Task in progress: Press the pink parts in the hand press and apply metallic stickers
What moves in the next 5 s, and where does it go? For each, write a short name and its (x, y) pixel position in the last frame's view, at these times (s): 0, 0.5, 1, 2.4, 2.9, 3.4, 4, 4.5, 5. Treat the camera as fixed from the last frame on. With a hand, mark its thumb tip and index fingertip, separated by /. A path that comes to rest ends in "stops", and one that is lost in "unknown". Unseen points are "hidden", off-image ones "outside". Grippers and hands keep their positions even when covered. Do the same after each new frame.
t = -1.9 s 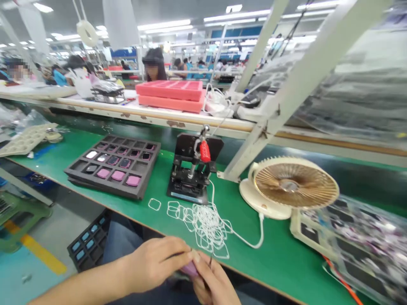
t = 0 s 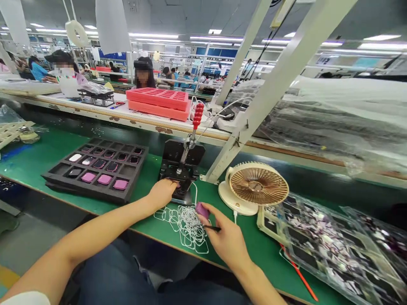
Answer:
pink watch case: (202, 210) (128, 169) stops
pink watch case: (111, 166) (111, 166) (111, 166) hidden hidden (161, 226) (169, 248) (170, 246) (169, 233)
red-handled press lever: (198, 115) (198, 115) (201, 115) (192, 157) stops
black tweezers: (212, 228) (211, 185) (211, 126) hidden hidden hidden (202, 289) (201, 297) (209, 259)
left hand: (174, 190)/(183, 188) (178, 196)/(181, 188) (178, 196)/(180, 185) (124, 168)/(122, 162) (124, 160)/(122, 160) (162, 217)/(166, 211) (175, 245)/(179, 233) (177, 244)/(179, 231) (169, 230)/(172, 221)
right hand: (203, 218)/(202, 206) (127, 172)/(129, 167) (187, 117)/(189, 119) unknown

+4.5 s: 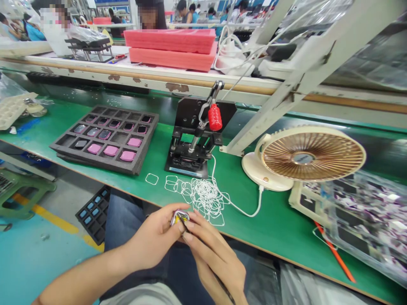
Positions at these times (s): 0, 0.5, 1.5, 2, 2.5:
pink watch case: (181, 221) (180, 208) (180, 215) (180, 219) (184, 199)
black tweezers: (216, 278) (228, 238) outside (334, 237) (215, 243)
left hand: (189, 221)/(191, 206) (180, 205)/(184, 196) unknown
right hand: (191, 242)/(183, 236) (211, 225)/(212, 223) outside unknown

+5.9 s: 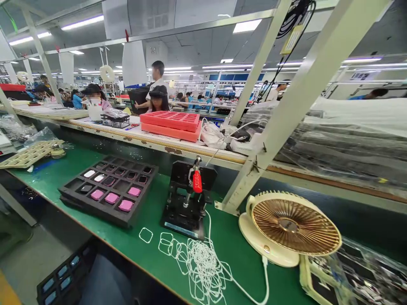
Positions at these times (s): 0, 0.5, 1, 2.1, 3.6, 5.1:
pink watch case: hidden hidden (154, 279) (159, 287) (181, 235) (186, 212)
red-handled press lever: (197, 181) (197, 181) (197, 181) (197, 181) (198, 182) (203, 144)
black tweezers: hidden hidden outside outside hidden (233, 294)

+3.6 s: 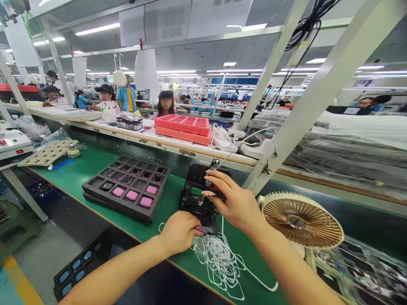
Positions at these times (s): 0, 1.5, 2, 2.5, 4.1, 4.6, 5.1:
pink watch case: hidden (235, 249) (140, 180) stops
pink watch case: (200, 229) (200, 209) hidden hidden hidden hidden hidden
pink watch case: (127, 180) (127, 180) (127, 180) (127, 180) (128, 177) (122, 170) (167, 224)
red-handled press lever: (215, 181) (217, 147) (217, 147) (219, 148) (216, 181) stops
black tweezers: hidden (251, 276) (238, 215) (227, 157) hidden hidden (229, 271)
left hand: (202, 232)/(203, 231) (197, 215)/(205, 213) (201, 224)/(204, 214) unknown
right hand: (211, 188)/(207, 176) (234, 259)/(231, 241) (139, 184)/(141, 180) (205, 151)/(205, 149) unknown

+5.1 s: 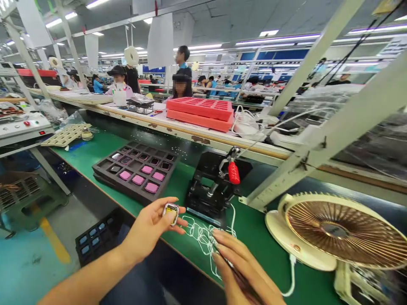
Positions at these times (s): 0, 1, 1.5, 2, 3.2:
pink watch case: (170, 213) (182, 229) (180, 224) (185, 222) (204, 214)
black tweezers: (238, 276) (213, 289) (231, 277) (230, 239) (224, 234)
left hand: (176, 210)/(177, 199) (191, 229)/(191, 212) (179, 220)/(183, 212) (190, 221)/(189, 213) (211, 212)/(208, 204)
right hand: (210, 252)/(207, 247) (197, 251)/(184, 242) (212, 252)/(211, 246) (224, 234)/(215, 229) (215, 229)/(212, 230)

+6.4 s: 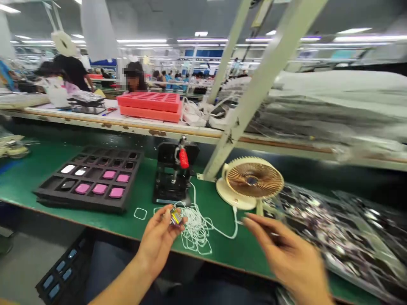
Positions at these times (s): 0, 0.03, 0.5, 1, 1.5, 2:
pink watch case: (177, 217) (178, 216) (179, 234) (185, 230) (167, 212) (172, 217)
black tweezers: (268, 232) (255, 232) (335, 225) (290, 247) (194, 235) (196, 239)
left hand: (170, 212)/(172, 209) (172, 211)/(174, 208) (176, 227)/(175, 221) (178, 222)/(179, 218) (161, 212)/(161, 208) (169, 221)/(168, 206)
right hand: (246, 221)/(247, 218) (240, 219)/(240, 217) (312, 217)/(315, 226) (260, 229)/(254, 224) (175, 226)/(176, 235) (180, 227)/(177, 235)

